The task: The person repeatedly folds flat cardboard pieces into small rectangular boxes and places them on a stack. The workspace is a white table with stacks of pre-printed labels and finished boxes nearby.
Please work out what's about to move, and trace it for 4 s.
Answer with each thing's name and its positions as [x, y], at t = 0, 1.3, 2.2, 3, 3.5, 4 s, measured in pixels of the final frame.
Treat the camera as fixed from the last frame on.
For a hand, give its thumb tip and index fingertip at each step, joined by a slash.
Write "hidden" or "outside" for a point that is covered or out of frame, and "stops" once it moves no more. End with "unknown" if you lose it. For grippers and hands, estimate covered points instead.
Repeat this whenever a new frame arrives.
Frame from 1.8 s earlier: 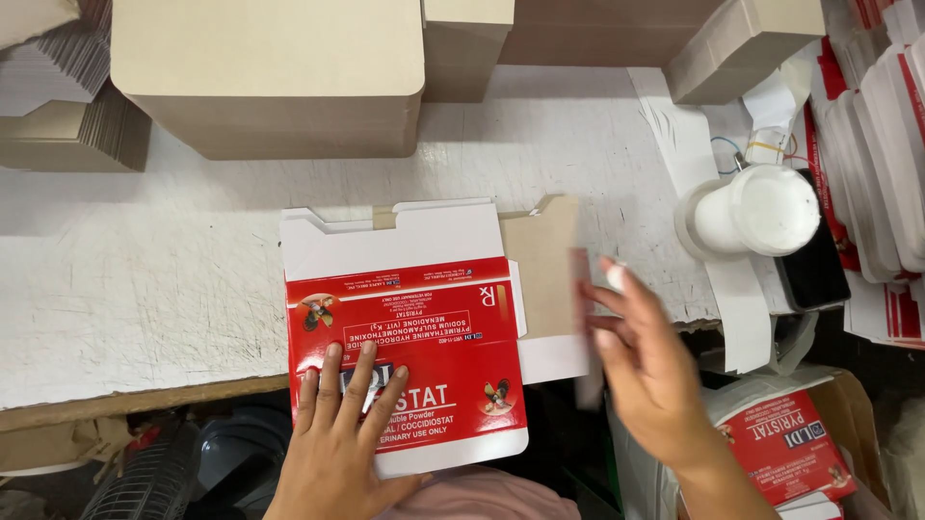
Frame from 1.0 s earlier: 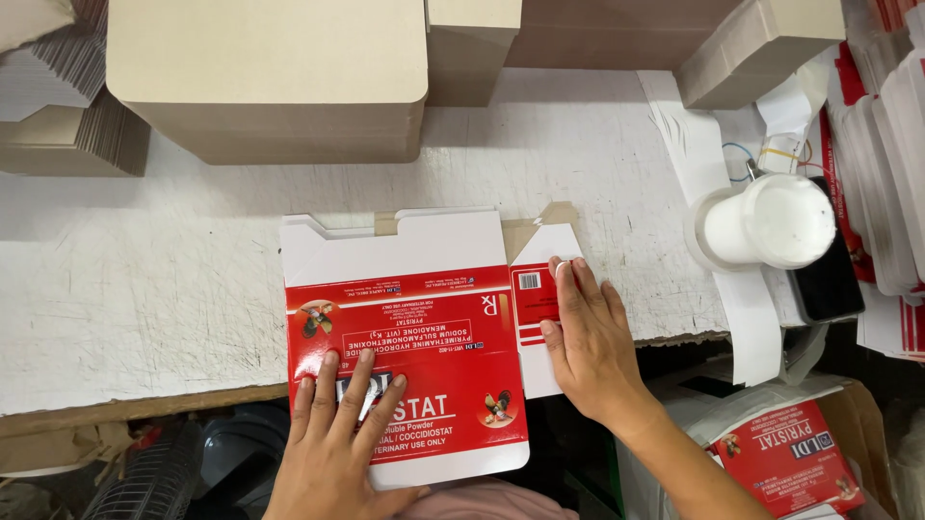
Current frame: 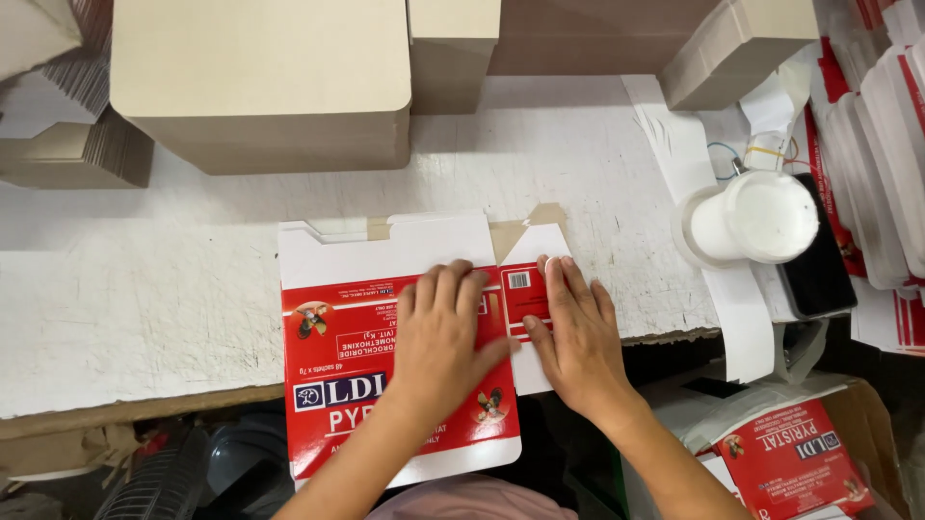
red and white Pyristat carton: [429, 342] [409, 360] [436, 409] hidden hidden hidden
red and white Pyristat carton: [340, 43] [300, 210] [334, 336] [446, 339] stops
left hand: [516, 339]/[479, 278] [514, 347]/[502, 290] [307, 442]/[305, 375] [398, 365]/[351, 295] stops
right hand: [528, 317]/[554, 258] [598, 204]/[620, 128] [507, 308]/[550, 239] [526, 314]/[560, 234] [539, 294]/[519, 275] [542, 291]/[517, 272]

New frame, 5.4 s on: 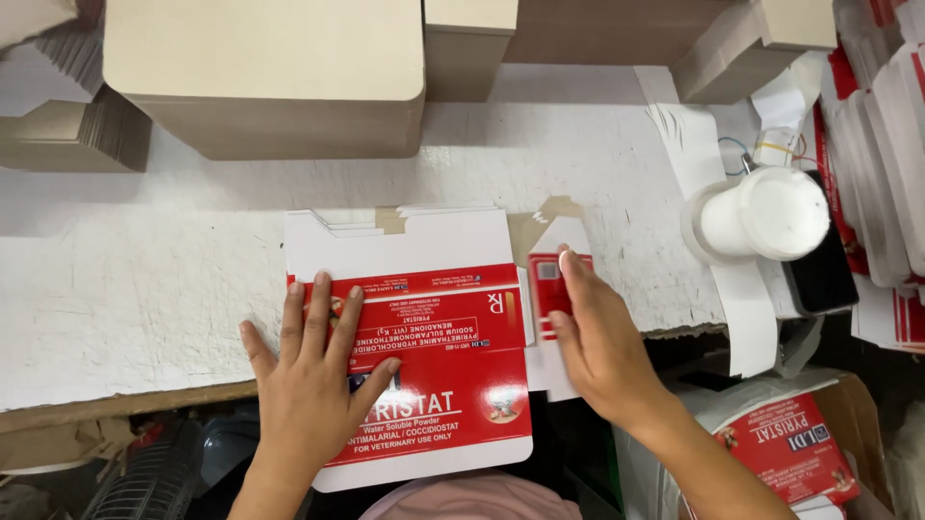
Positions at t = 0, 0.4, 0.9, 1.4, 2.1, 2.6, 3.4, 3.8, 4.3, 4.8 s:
red and white Pyristat carton: [434, 339] [420, 314] [437, 337] [490, 374] [442, 362] [397, 368] [472, 486] [472, 486] hidden hidden
red and white Pyristat carton: [347, 39] [347, 39] [347, 39] [347, 39] [347, 39] outside [344, 357] [367, 339] [445, 337] [452, 331]
left hand: [396, 362]/[353, 290] [395, 362]/[353, 291] [394, 354]/[350, 284] [501, 322]/[506, 263] [529, 350]/[524, 293] [525, 346]/[516, 289] [529, 354]/[521, 336] [421, 378]/[419, 358] [390, 355]/[369, 291] [399, 346]/[344, 282]
right hand: [562, 319]/[570, 257] [541, 314]/[557, 255] [536, 314]/[550, 256] [532, 318]/[547, 256] [565, 239]/[579, 152] [605, 9]/outside [548, 315]/[562, 259] [517, 298]/[541, 239] [553, 285]/[585, 216] [524, 310]/[571, 220]

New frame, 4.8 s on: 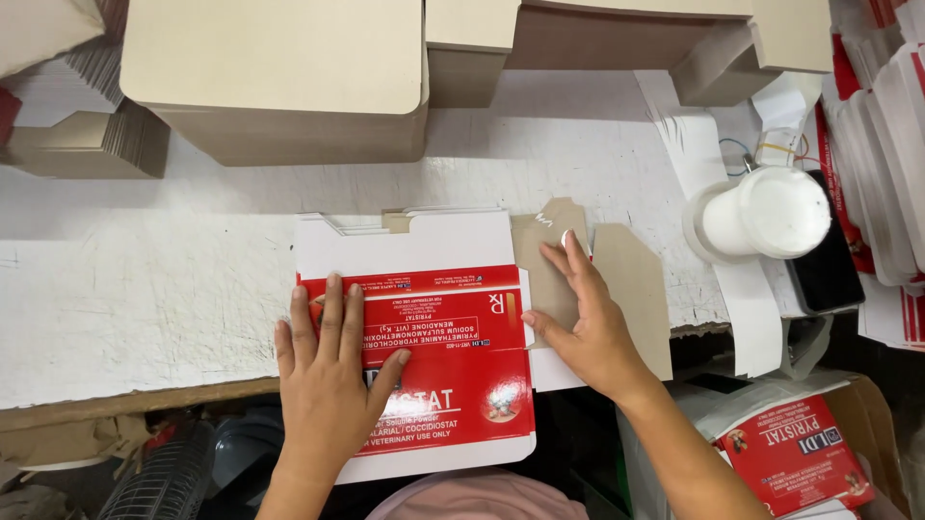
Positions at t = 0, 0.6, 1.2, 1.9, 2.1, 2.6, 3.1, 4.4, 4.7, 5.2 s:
right hand: [527, 318]/[573, 230] [550, 303]/[532, 280] [555, 316]/[529, 295] [596, 356]/[584, 314] [668, 305]/[702, 253] [549, 324]/[570, 265] [533, 347]/[583, 259] [558, 325]/[529, 274] [603, 317]/[587, 266] [551, 319]/[528, 281]

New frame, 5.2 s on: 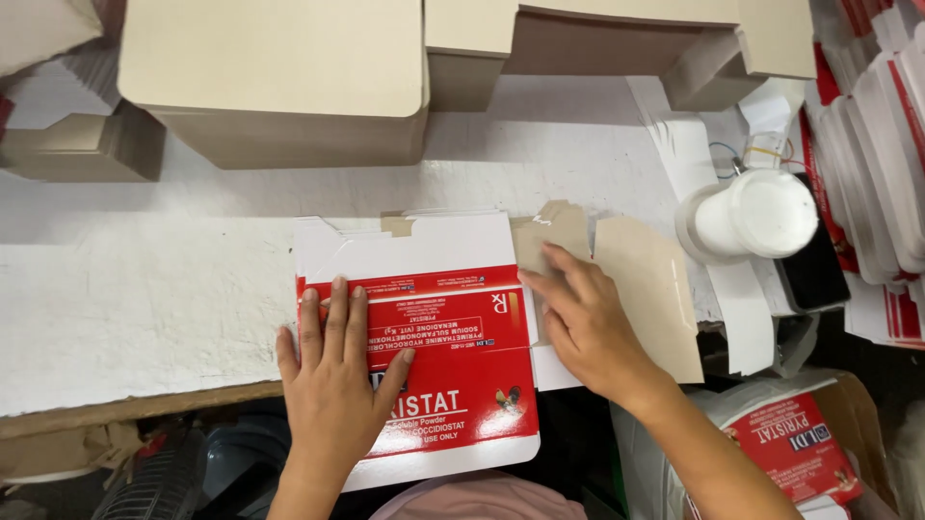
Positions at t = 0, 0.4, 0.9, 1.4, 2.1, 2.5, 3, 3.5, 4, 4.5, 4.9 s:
red and white Pyristat carton: [458, 342] [456, 341] [458, 336] [438, 334] [440, 337] [443, 337] [437, 338] [437, 338] [433, 328] [439, 412] hidden
red and white Pyristat carton: [351, 43] [351, 43] [351, 43] [351, 43] [351, 43] [351, 43] [351, 43] [351, 43] outside [306, 348] [438, 341]
left hand: [407, 351]/[354, 292] [406, 352]/[354, 293] [407, 351]/[355, 291] [406, 352]/[354, 293] [410, 345]/[357, 281] [515, 316]/[510, 262] [535, 353]/[538, 302] [538, 351]/[529, 294] [534, 336]/[525, 280] [351, 392]/[350, 317] [383, 351]/[361, 288]
right hand: [551, 312]/[527, 274] [555, 299]/[527, 270] [716, 290]/[723, 238] [545, 313]/[557, 254] [532, 318]/[553, 250] [535, 314]/[549, 251] [537, 311]/[549, 249] [595, 32]/outside outside [495, 339]/[494, 300] [620, 276]/[606, 222]

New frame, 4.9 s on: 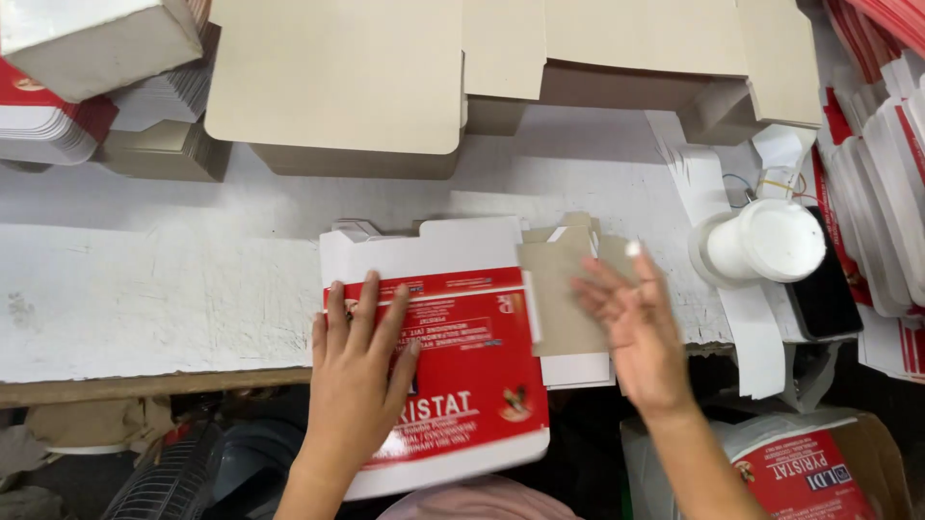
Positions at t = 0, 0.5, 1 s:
right hand: [636, 295]/[626, 245] [744, 277]/[784, 246] [739, 278]/[778, 249]

